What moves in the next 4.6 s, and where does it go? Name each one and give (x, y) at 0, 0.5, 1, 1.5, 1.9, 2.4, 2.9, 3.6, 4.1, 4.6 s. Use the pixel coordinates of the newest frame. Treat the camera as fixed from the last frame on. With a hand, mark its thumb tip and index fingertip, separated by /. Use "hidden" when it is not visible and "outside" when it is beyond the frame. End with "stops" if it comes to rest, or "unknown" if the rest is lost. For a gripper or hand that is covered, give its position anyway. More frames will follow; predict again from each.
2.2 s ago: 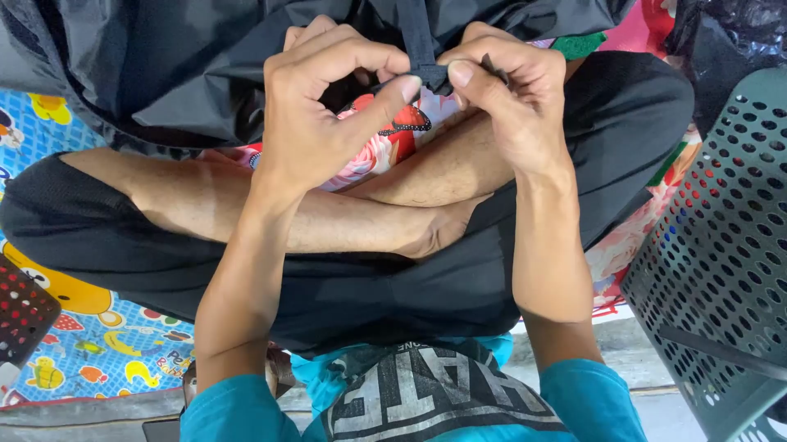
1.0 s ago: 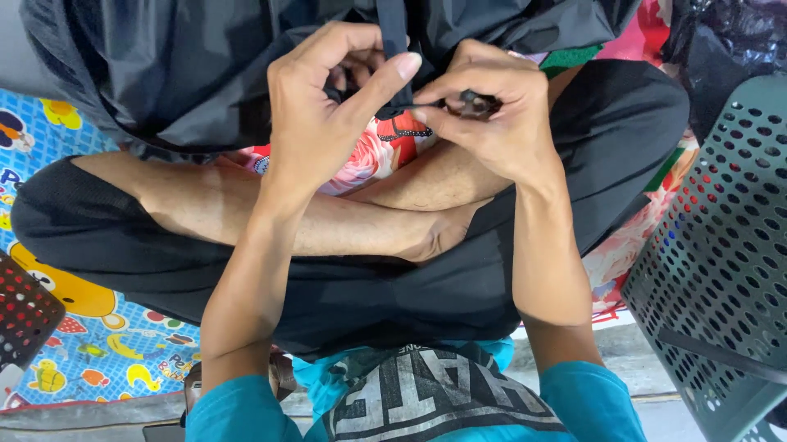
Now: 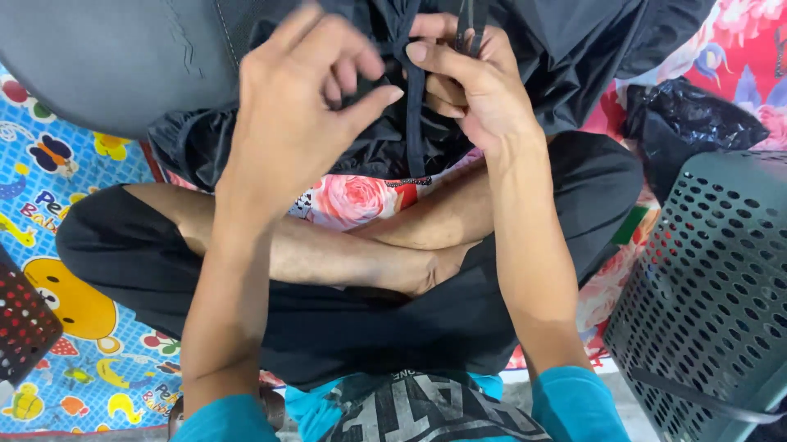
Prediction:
black fabric seat cover with straps: (381, 37) (374, 9) (370, 7) stops
black thread snips: (469, 31) (477, 35) (476, 38) (475, 50) (476, 49) (477, 52) (475, 49) (471, 37) (472, 43) (470, 52)
left hand: (386, 97)/(370, 72) (377, 61)/(381, 47) (378, 67)/(373, 51) (383, 60)/(381, 54) (379, 59)/(377, 56) (381, 68)/(381, 59) (375, 78)/(378, 57) (383, 66)/(380, 57) (381, 73)/(383, 72) (381, 63)/(377, 44)
right hand: (421, 54)/(416, 33) (429, 63)/(428, 52) (425, 65)/(429, 53) (414, 65)/(430, 63) (417, 64)/(426, 58) (417, 65)/(429, 62) (421, 69)/(427, 63) (425, 61)/(427, 58) (416, 67)/(421, 64) (409, 68)/(416, 59)

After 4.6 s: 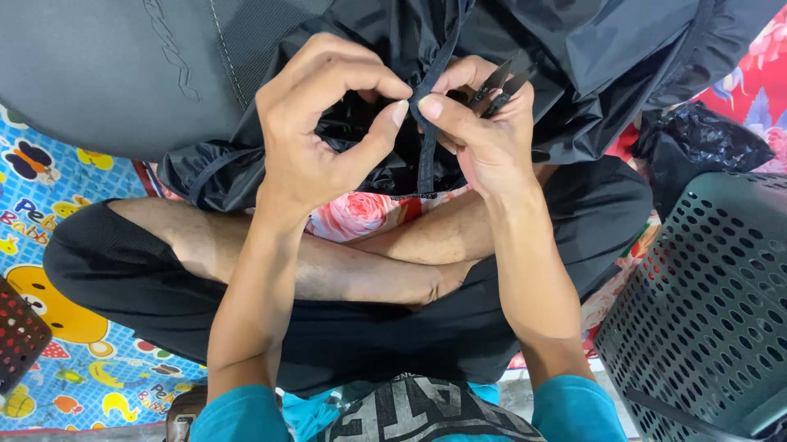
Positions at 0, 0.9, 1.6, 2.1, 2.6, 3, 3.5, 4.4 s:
black thread snips: (496, 93) (490, 101) (492, 97) (496, 94) (491, 96) (489, 94) (491, 91) (432, 115)
left hand: (401, 107)/(399, 90) (399, 112)/(394, 99) (398, 111)/(396, 95) (400, 104)/(403, 79) (403, 100)/(399, 89) (399, 99)/(398, 85) (405, 90)/(401, 80) (419, 87)/(410, 74)
right hand: (429, 104)/(436, 95) (421, 100)/(429, 95) (427, 97)/(436, 90) (430, 92)/(439, 85) (426, 92)/(435, 88) (426, 92)/(435, 87) (461, 93)/(486, 50) (432, 122)/(436, 123)

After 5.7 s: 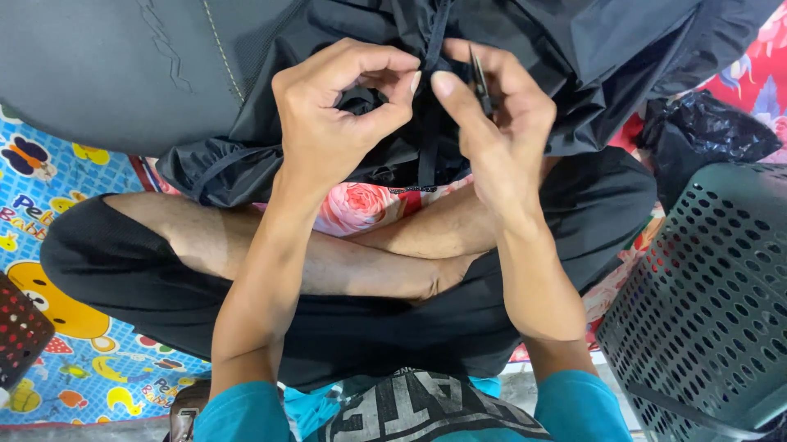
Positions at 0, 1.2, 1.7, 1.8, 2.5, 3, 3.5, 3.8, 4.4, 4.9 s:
black fabric seat cover with straps: (389, 34) (384, 38) (392, 38) (392, 39) (393, 41) (393, 42) (392, 38) (392, 40) (386, 51) (387, 48)
black thread snips: (482, 86) (474, 84) (438, 117) (438, 118) (443, 127) (443, 125) (439, 131) (513, 88) (488, 70) (484, 70)
left hand: (412, 84)/(407, 61) (405, 89)/(403, 71) (415, 89)/(412, 78) (414, 89)/(414, 77) (420, 88)/(415, 78) (420, 86)/(415, 76) (408, 80)/(401, 65) (401, 95)/(395, 82) (429, 278)/(469, 270) (427, 103)/(418, 92)
right hand: (443, 85)/(453, 50) (435, 86)/(460, 43) (445, 108)/(439, 112) (444, 107)/(439, 115) (450, 104)/(443, 118) (449, 101)/(444, 118) (446, 114)/(434, 124) (464, 100)/(499, 43) (455, 81)/(453, 74) (456, 88)/(452, 75)

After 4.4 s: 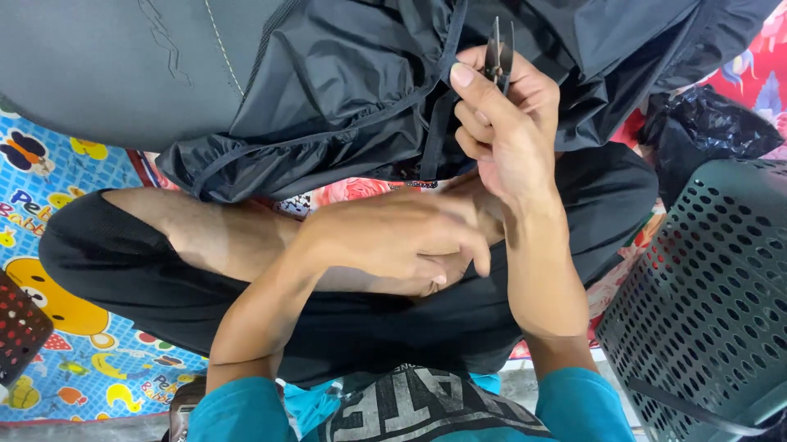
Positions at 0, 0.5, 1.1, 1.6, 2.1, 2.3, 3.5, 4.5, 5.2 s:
black thread snips: (498, 64) (494, 65) (496, 69) (504, 83) (497, 87) (497, 86) (446, 121) (510, 86) (500, 83)
left hand: (434, 276)/(474, 268) (435, 97)/(426, 86) (440, 99)/(424, 90) (429, 102)/(426, 76) (423, 101)/(421, 85) (426, 101)/(420, 83) (430, 99)/(424, 85) (422, 101)/(416, 79) (436, 114)/(424, 91)
right hand: (463, 75)/(461, 68) (465, 82)/(460, 69) (463, 81)/(455, 77) (460, 79)/(463, 74) (453, 84)/(456, 82) (453, 83)/(456, 81) (456, 113)/(449, 113) (493, 95)/(497, 76) (465, 89)/(465, 80)

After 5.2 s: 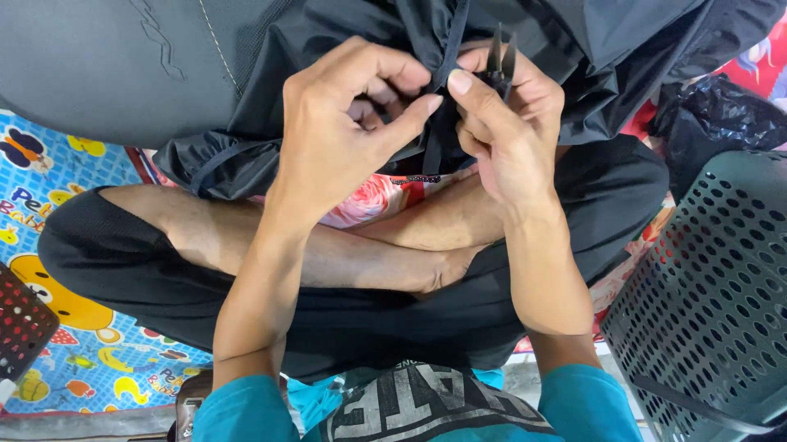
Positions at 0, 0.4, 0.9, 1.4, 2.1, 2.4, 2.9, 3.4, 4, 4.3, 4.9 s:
black thread snips: (498, 71) (502, 68) (499, 68) (495, 77) (498, 74) (500, 74) (497, 80) (493, 77) (436, 108) (438, 109) (440, 114)
left hand: (432, 106)/(419, 82) (437, 96)/(422, 73) (425, 99)/(421, 78) (422, 96)/(415, 84) (427, 95)/(417, 78) (427, 100)/(414, 81) (424, 94)/(420, 73) (421, 87)/(417, 70) (423, 82)/(415, 66) (425, 84)/(418, 69) (424, 85)/(417, 73)
right hand: (462, 79)/(462, 69) (464, 82)/(462, 68) (462, 77)/(463, 69) (453, 80)/(454, 74) (454, 80)/(456, 75) (458, 76)/(459, 75) (451, 76)/(454, 77) (447, 76)/(449, 74) (442, 113)/(440, 101) (447, 105)/(440, 100) (450, 102)/(444, 103)

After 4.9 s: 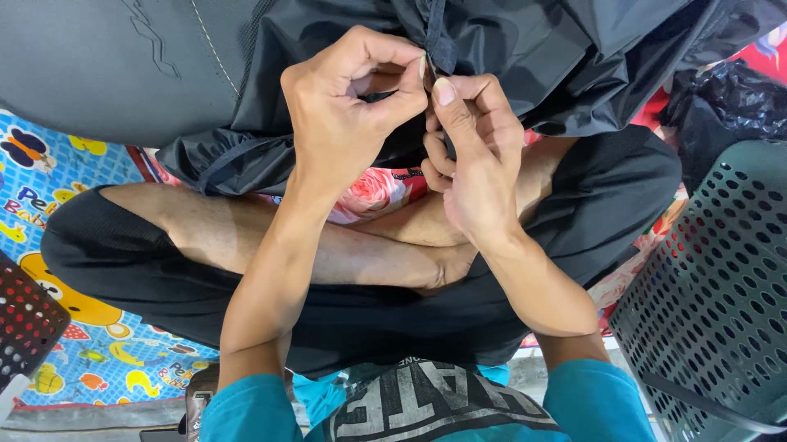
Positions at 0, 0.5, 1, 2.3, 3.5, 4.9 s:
black fabric seat cover with straps: (387, 22) (382, 22) (379, 23) (381, 23) (388, 40) (404, 28)
black thread snips: (439, 104) (439, 105) (438, 104) (492, 88) (517, 49) (457, 58)
left hand: (421, 75)/(413, 62) (423, 72)/(412, 60) (425, 74)/(410, 58) (422, 72)/(408, 56) (372, 124)/(342, 70) (266, 117)/(236, 88)
right hand: (449, 92)/(443, 93) (450, 88)/(442, 97) (447, 90)/(439, 95) (507, 72)/(494, 60) (497, 54)/(495, 25) (411, 57)/(403, 54)

